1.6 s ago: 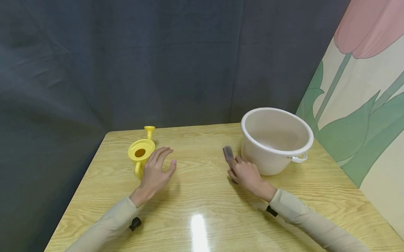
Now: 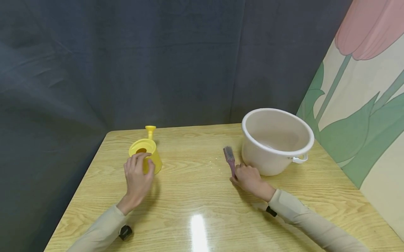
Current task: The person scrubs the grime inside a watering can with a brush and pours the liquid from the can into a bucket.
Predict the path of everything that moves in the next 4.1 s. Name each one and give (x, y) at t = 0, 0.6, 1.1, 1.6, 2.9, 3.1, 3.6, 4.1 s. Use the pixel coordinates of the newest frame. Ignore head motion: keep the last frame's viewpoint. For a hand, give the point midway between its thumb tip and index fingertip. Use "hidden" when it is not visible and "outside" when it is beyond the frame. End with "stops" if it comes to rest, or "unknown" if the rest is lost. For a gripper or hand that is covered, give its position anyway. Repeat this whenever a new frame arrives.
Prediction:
left hand: (155, 158) (151, 158) (148, 159) (145, 161) (145, 164) stops

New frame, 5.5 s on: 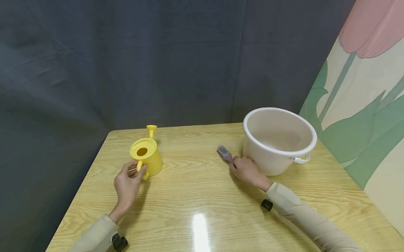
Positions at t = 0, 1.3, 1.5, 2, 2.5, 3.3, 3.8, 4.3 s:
left hand: (145, 164) (144, 163) (143, 163) (143, 163) (145, 162) (144, 158) (144, 156) (145, 154)

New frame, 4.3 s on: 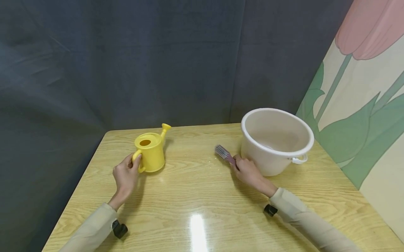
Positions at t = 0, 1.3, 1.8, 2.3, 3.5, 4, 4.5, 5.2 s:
yellow watering can: (150, 152) (158, 149) (163, 147) (169, 148) (181, 147) (184, 147) (185, 147) (188, 147)
left hand: (143, 155) (150, 151) (157, 149) (161, 149) (175, 148) (179, 148) (180, 147) (184, 150)

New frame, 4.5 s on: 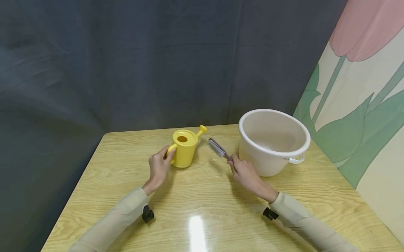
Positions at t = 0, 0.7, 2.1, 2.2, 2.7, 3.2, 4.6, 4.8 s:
yellow watering can: (184, 148) (187, 148) (187, 149) (188, 148) stops
purple scrub brush with gray bristles: (225, 155) (223, 155) (217, 155) (217, 156) (214, 152) (211, 148) (206, 146) (203, 145)
left hand: (178, 148) (182, 151) (183, 153) stops
right hand: (233, 163) (231, 164) (227, 163) (226, 162) (224, 156) (222, 151) (213, 145) (211, 143)

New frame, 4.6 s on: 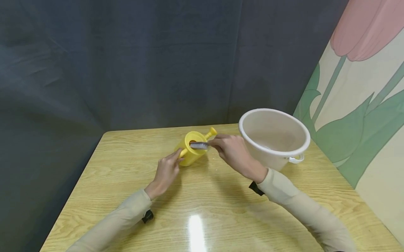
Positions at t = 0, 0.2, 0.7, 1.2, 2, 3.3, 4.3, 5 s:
purple scrub brush with gray bristles: (206, 146) (203, 144) (201, 143) (198, 143) (200, 143) (195, 145) (198, 144) (199, 142)
right hand: (214, 144) (211, 142) (210, 141) (204, 142) (204, 141) (197, 142) (200, 137) (202, 134)

